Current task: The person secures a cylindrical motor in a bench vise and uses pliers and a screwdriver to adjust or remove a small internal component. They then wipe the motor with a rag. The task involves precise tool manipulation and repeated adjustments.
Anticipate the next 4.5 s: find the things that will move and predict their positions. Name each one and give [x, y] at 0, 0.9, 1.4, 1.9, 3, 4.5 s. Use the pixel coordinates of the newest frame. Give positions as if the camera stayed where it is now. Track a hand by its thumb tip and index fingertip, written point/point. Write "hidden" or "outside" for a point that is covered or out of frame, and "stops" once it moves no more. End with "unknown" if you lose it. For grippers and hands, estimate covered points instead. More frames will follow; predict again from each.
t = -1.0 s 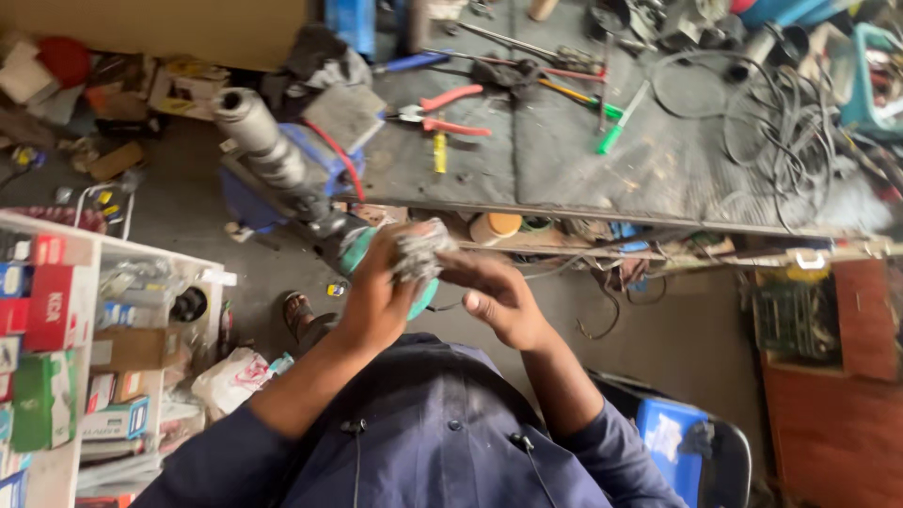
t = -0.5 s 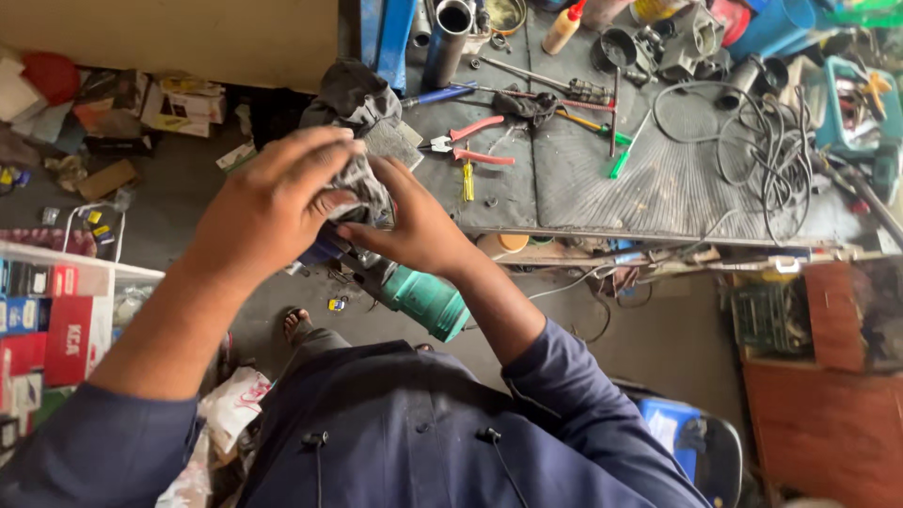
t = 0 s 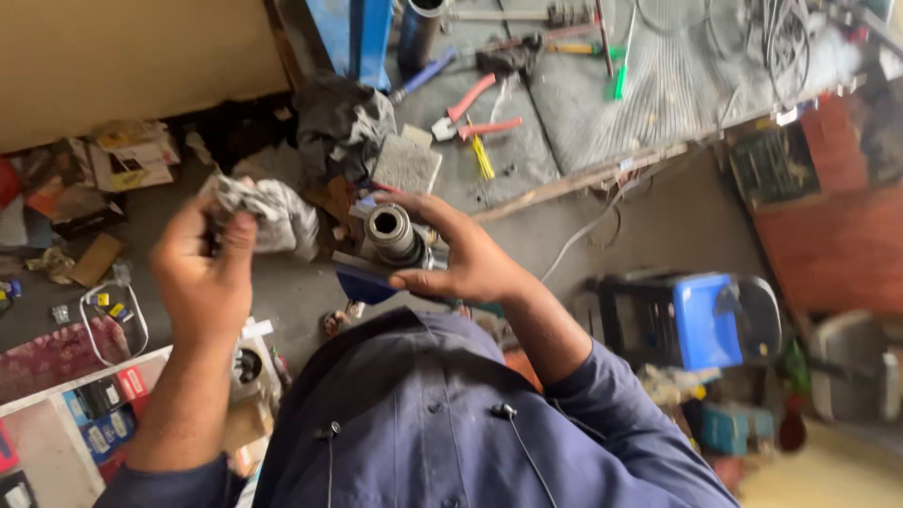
small grey-white rag: [265, 214] [359, 234] [386, 219] [329, 199] [382, 220] [508, 238]
left hand: [256, 208]/[252, 188] [344, 241]/[337, 206] [423, 239]/[411, 214] [314, 219]/[326, 203] [405, 237]/[406, 202] [546, 266]/[535, 194]
right hand: [393, 287]/[380, 199] [365, 271]/[359, 228] [368, 267]/[365, 219] [359, 266]/[365, 229] [365, 267]/[354, 220] [527, 223]/[548, 198]

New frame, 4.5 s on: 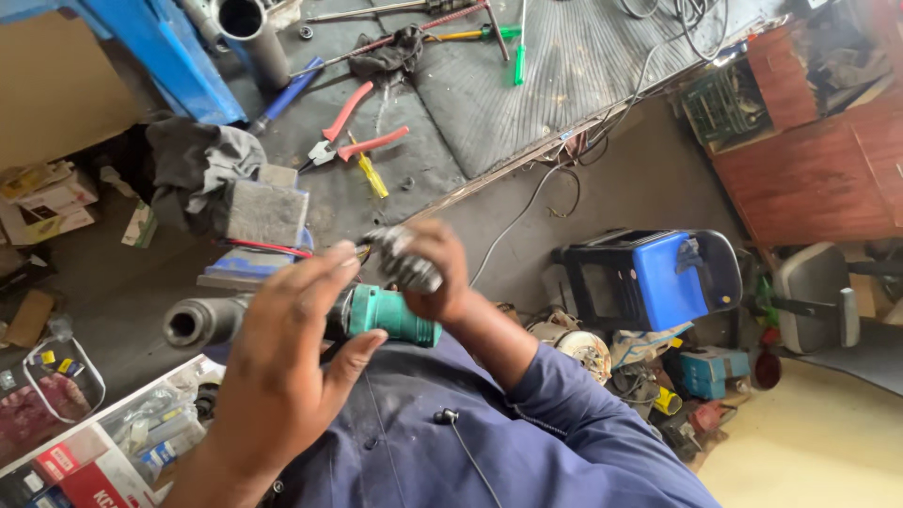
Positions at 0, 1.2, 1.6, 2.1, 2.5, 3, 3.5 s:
small grey-white rag: [406, 261] [479, 87] stops
red-handled cutting pliers: [346, 137] [346, 137] [350, 127] [511, 82] [512, 220] [468, 223] [395, 332]
small yellow screwdriver: [368, 171] [368, 171] [368, 171] [367, 165] [309, 223] [173, 360] [233, 254]
left hand: [381, 337]/[345, 263] [389, 342]/[367, 314] [415, 333]/[416, 317] [386, 201]/[391, 164] [385, 210]/[379, 201] [202, 423]/[211, 378] [205, 371]/[209, 296]
right hand: [397, 260]/[409, 233] [365, 143]/[350, 118] [361, 128]/[363, 110] [514, 122]/[525, 105] [541, 178]/[524, 180] [492, 213]/[490, 152] [454, 364]/[439, 217]

